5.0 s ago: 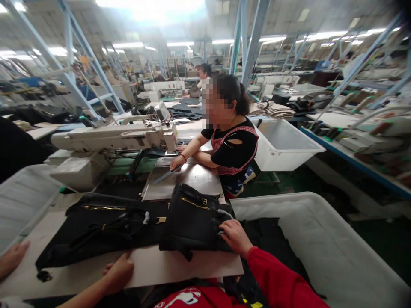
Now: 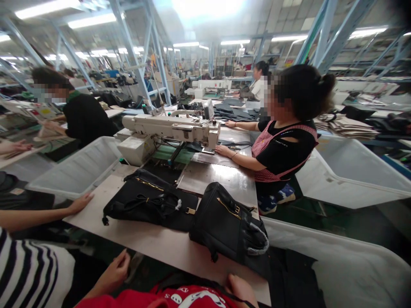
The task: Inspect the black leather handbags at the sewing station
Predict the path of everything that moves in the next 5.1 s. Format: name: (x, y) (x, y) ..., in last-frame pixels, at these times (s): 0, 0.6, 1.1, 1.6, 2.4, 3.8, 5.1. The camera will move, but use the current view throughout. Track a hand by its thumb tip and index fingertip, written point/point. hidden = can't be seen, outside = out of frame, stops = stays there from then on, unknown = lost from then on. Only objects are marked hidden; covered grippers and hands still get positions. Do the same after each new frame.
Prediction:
black leather bag with bundled straps: (150, 203) (150, 203) (150, 203) (145, 198) hidden (142, 189) (146, 192)
left hand: outside (95, 225)/(109, 223) (93, 265)/(95, 268) (100, 199)/(106, 200) (149, 207)/(157, 200) (150, 196)/(155, 194) (151, 198)/(153, 196)
right hand: (230, 287)/(229, 287) (228, 286)/(229, 290) (211, 267)/(212, 272) (169, 204)/(172, 200) unknown

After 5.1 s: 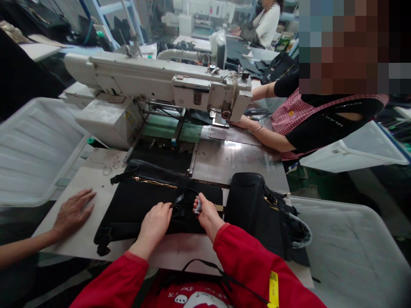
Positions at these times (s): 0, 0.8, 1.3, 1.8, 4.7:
black leather bag with gold zipper and buckle: (262, 213) (262, 213) (262, 213) (262, 213) (261, 234)
black leather bag with bundled straps: (157, 201) (157, 204) (172, 205) (176, 204) (160, 235)
left hand: (170, 210)/(171, 206) (171, 212)/(172, 204) (186, 204)/(183, 201) (162, 197)/(167, 200) (254, 257)/(256, 255)
right hand: (200, 194)/(197, 198) (202, 196)/(199, 200) (190, 205)/(185, 202) (194, 232)/(189, 228) (309, 264)/(307, 263)

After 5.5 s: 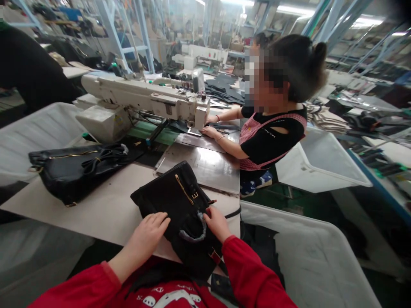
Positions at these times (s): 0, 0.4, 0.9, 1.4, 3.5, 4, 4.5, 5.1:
black leather bag with bundled straps: (83, 169) (83, 169) (83, 169) (83, 169) (62, 206) (68, 204) stops
left hand: (157, 229)/(169, 222) (177, 236)/(185, 228) (182, 237)/(185, 235) (182, 237)/(185, 235) (60, 235)/(60, 239) (185, 243)/(182, 249) (194, 235)/(196, 244) (196, 243)/(196, 245)
right hand: (205, 215)/(206, 214) (198, 216)/(202, 214) (201, 216)/(203, 216) (205, 218)/(206, 219) (202, 220)/(204, 222) (209, 220)/(211, 223) (212, 222)/(213, 224) (214, 220)/(214, 224)

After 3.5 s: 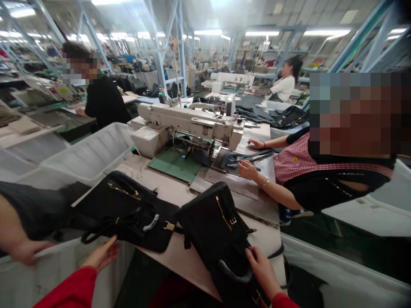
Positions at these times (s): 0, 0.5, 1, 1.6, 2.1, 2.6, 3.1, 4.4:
black leather bag with gold zipper and buckle: (220, 241) (230, 246) (230, 244) (231, 242) (229, 243) (228, 244) (227, 241) (225, 240)
left hand: (120, 238)/(118, 242) (233, 275)/(228, 281) (240, 267)/(242, 277) (241, 277)/(241, 280) unknown
right hand: (248, 250)/(248, 252) (257, 252)/(257, 255) (260, 255)/(260, 258) (262, 254)/(261, 257) (271, 258)/(268, 258) (253, 255)/(250, 252) (251, 251)/(248, 250) (248, 243)/(246, 244)

